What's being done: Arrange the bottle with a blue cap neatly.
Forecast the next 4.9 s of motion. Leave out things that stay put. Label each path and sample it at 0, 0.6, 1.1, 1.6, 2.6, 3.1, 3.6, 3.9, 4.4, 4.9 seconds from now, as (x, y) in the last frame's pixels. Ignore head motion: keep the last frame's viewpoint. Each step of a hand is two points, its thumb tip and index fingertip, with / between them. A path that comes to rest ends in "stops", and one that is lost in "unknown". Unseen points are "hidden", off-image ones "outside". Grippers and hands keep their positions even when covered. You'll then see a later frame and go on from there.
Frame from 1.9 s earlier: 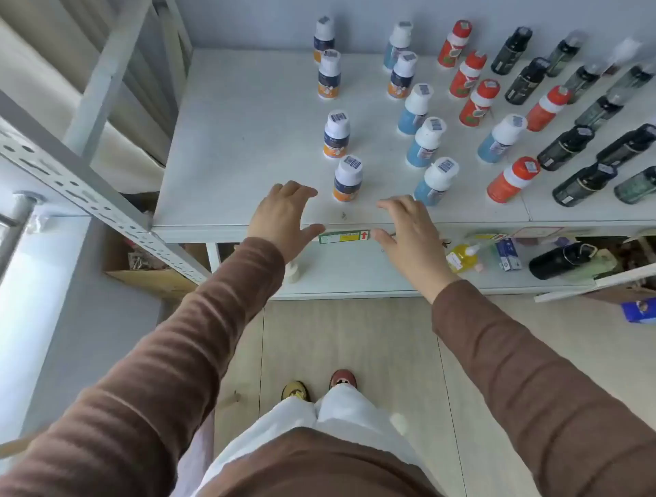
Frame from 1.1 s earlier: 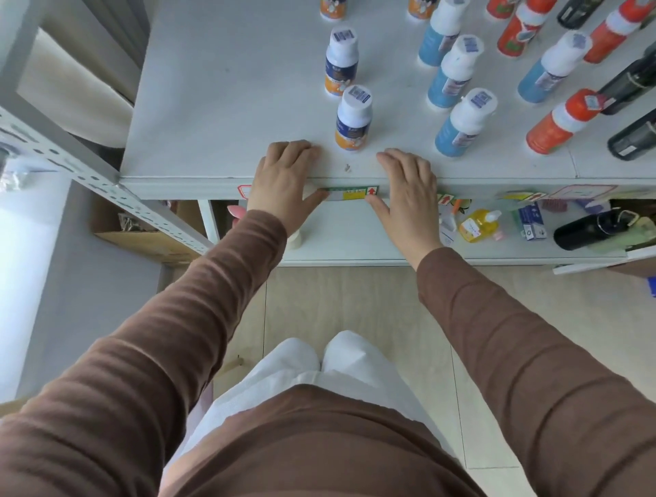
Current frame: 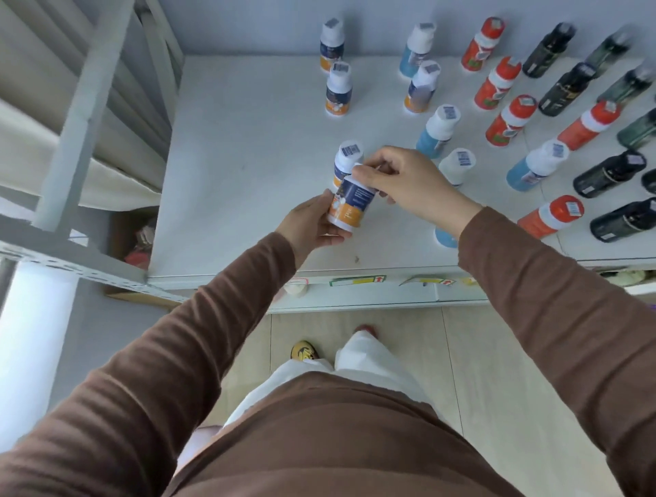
white bottle with navy and orange label: (352, 201) (358, 223) stops
white bottle with navy and orange label: (346, 162) (346, 162) (346, 162) (345, 127) (352, 173) stops
white bottle with navy and orange label: (338, 89) (338, 89) (338, 89) (338, 89) (338, 89) (339, 92) (339, 60) (346, 87) (346, 134) (346, 134)
left hand: (331, 193)/(350, 209) (340, 223)/(347, 210) (322, 174)/(323, 160) (324, 117)/(349, 143) (314, 128)/(313, 107) (316, 91)/(320, 94) (321, 49)/(344, 73) (330, 92)/(334, 86) (317, 115)/(316, 101) (309, 64)/(307, 51)
right hand: (353, 170)/(364, 176) (364, 227)/(350, 202) (361, 164)/(345, 136) (347, 80)/(366, 102) (350, 109)/(346, 89) (344, 78)/(333, 64) (334, 3)/(356, 26) (345, 73)/(342, 57) (342, 120)/(333, 101) (337, 35)/(325, 18)

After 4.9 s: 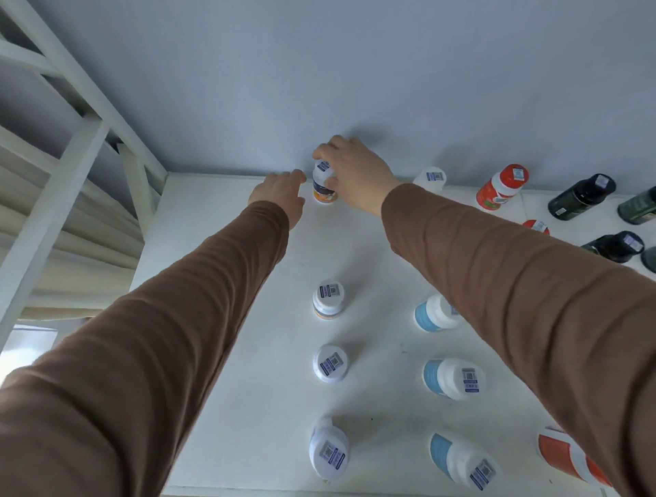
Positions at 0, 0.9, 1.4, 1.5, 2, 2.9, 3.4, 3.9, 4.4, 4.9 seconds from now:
white bottle with navy and orange label: (325, 181) (328, 206) (329, 243) stops
white bottle with light blue label: (463, 460) (463, 460) (463, 460) (463, 460) (463, 460) (463, 460) (463, 460) (463, 460) (466, 450) (487, 472)
left hand: (300, 196)/(301, 179) (312, 200)/(319, 207) (298, 247)/(301, 232) (294, 254)/(297, 236) (330, 369)/(337, 335) outside/(391, 462) outside/(384, 461) outside/(398, 454) (440, 469)/(452, 465) (459, 467)/(487, 480)
right hand: (331, 178)/(319, 157) (322, 196)/(329, 183) (324, 257)/(319, 222) (326, 258)/(324, 222) (398, 394)/(397, 348) outside/(476, 488) outside/(466, 475) outside/(483, 466) (489, 469)/(471, 427) (525, 482)/(522, 463)

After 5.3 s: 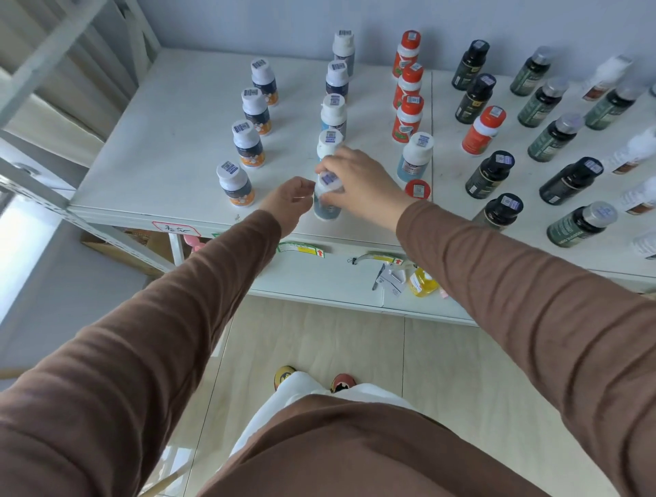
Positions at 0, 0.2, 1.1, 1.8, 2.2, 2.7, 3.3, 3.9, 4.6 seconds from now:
white bottle with light blue label: (330, 142) (330, 142) (322, 115) (331, 141) (333, 156) stops
white bottle with light blue label: (333, 113) (333, 113) (333, 113) (333, 113) (333, 113) (332, 114) (338, 75) (336, 122) (338, 122)
left hand: (309, 203)/(318, 194) (305, 200)/(305, 188) (308, 91)/(323, 118) (315, 140)/(319, 129) (311, 145)/(311, 130) (313, 116)/(316, 112) (326, 65)/(344, 87) (319, 110)/(324, 100) (318, 80)/(319, 82)
right hand: (324, 197)/(323, 176) (318, 202)/(317, 174) (320, 65)/(334, 89) (323, 134)/(324, 109) (321, 158)/(323, 135) (332, 109)/(327, 91) (343, 22)/(359, 52) (330, 115)/(330, 97) (339, 66)/(336, 57)

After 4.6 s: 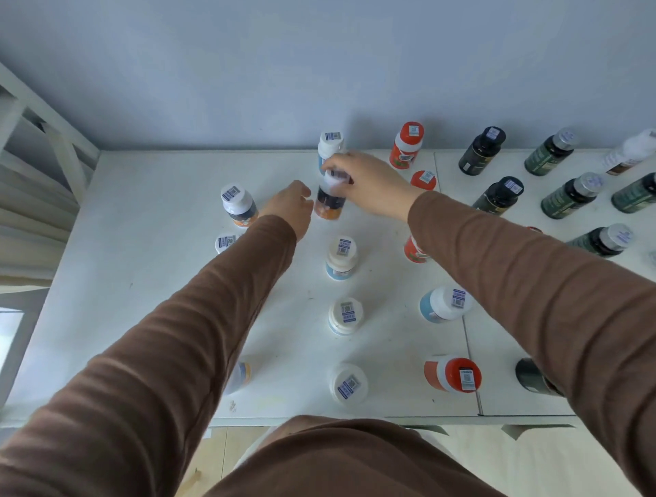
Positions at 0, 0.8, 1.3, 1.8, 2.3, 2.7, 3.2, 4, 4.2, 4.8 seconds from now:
white bottle with navy and orange label: (331, 196) (334, 165) (257, 142) (240, 156) stops
white bottle with light blue label: (330, 148) (330, 148) (330, 148) (330, 148) (330, 148) (330, 155) (326, 141) (337, 200) (338, 206) (335, 200)
left hand: (308, 201)/(308, 197) (317, 158)/(330, 167) (229, 151)/(234, 143) (216, 165)/(217, 156) (252, 128)/(258, 117) (303, 169)/(304, 157) (308, 125)/(345, 156) (318, 201)/(319, 180) (312, 211)/(309, 191) (383, 316)/(385, 281)
right hand: (333, 187)/(327, 171) (330, 138)/(338, 141) (243, 137)/(245, 118) (239, 151)/(230, 127) (334, 121)/(324, 113) (341, 147)/(323, 134) (325, 89)/(343, 119) (337, 200)/(329, 177) (340, 213)/(330, 178) (438, 320)/(431, 284)

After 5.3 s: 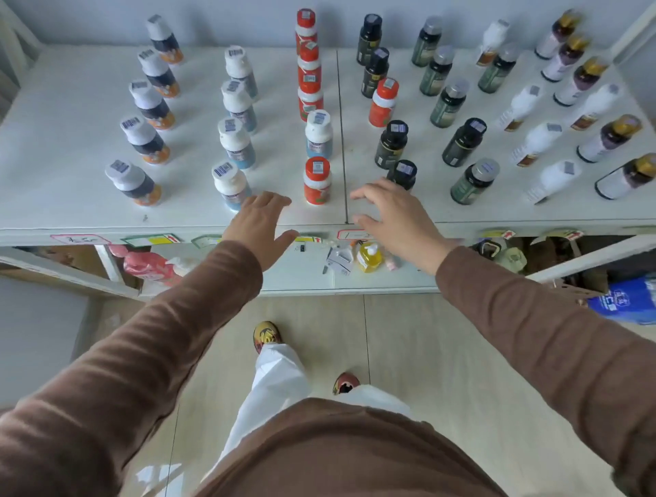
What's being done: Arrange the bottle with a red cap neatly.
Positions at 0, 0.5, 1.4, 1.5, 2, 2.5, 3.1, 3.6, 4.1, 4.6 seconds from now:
white bottle with light blue label: (319, 134) (319, 134) (319, 134) (319, 134) (319, 134) (319, 134) (319, 134) (319, 133) (305, 84) (315, 86)
left hand: (293, 230)/(287, 201) (282, 240)/(275, 212) (290, 208)/(283, 182) (293, 202)/(291, 174) (304, 160)/(328, 182) (310, 168)/(323, 174) (294, 163)/(293, 155) (284, 111)/(292, 110) (296, 74)/(317, 98) (308, 81)/(309, 79)
right hand: (358, 218)/(356, 199) (322, 240)/(332, 217) (341, 187)/(333, 154) (332, 178)/(311, 149) (318, 129)/(328, 149) (322, 148)/(323, 144) (313, 162)/(311, 139) (318, 122)/(307, 103) (303, 27)/(322, 54) (309, 55)/(308, 49)

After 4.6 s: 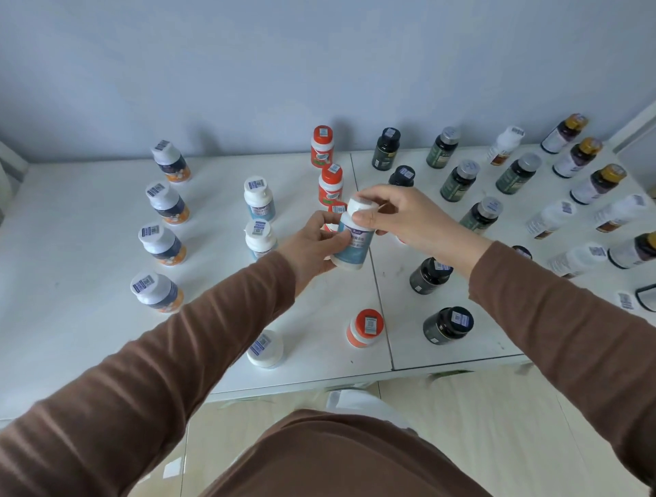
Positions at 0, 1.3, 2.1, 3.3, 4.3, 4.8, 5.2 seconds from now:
white bottle with light blue label: (355, 235) (259, 156) stops
red bottle with red cap: (334, 214) (334, 214) (347, 220) (358, 276) stops
red bottle with red cap: (330, 183) (330, 183) (330, 183) (330, 183) (346, 186) (344, 231) (343, 234)
left hand: (350, 236)/(347, 225) (258, 167)/(259, 154) (332, 211)/(361, 241) (323, 207)/(315, 188) (334, 173)/(347, 194) (327, 223)/(332, 209) (314, 175)/(309, 161)
right hand: (354, 216)/(349, 203) (297, 151)/(287, 142) (349, 175)/(366, 200) (347, 184)/(339, 160) (349, 147)/(348, 161) (341, 229)/(335, 212) (338, 158)/(336, 145)

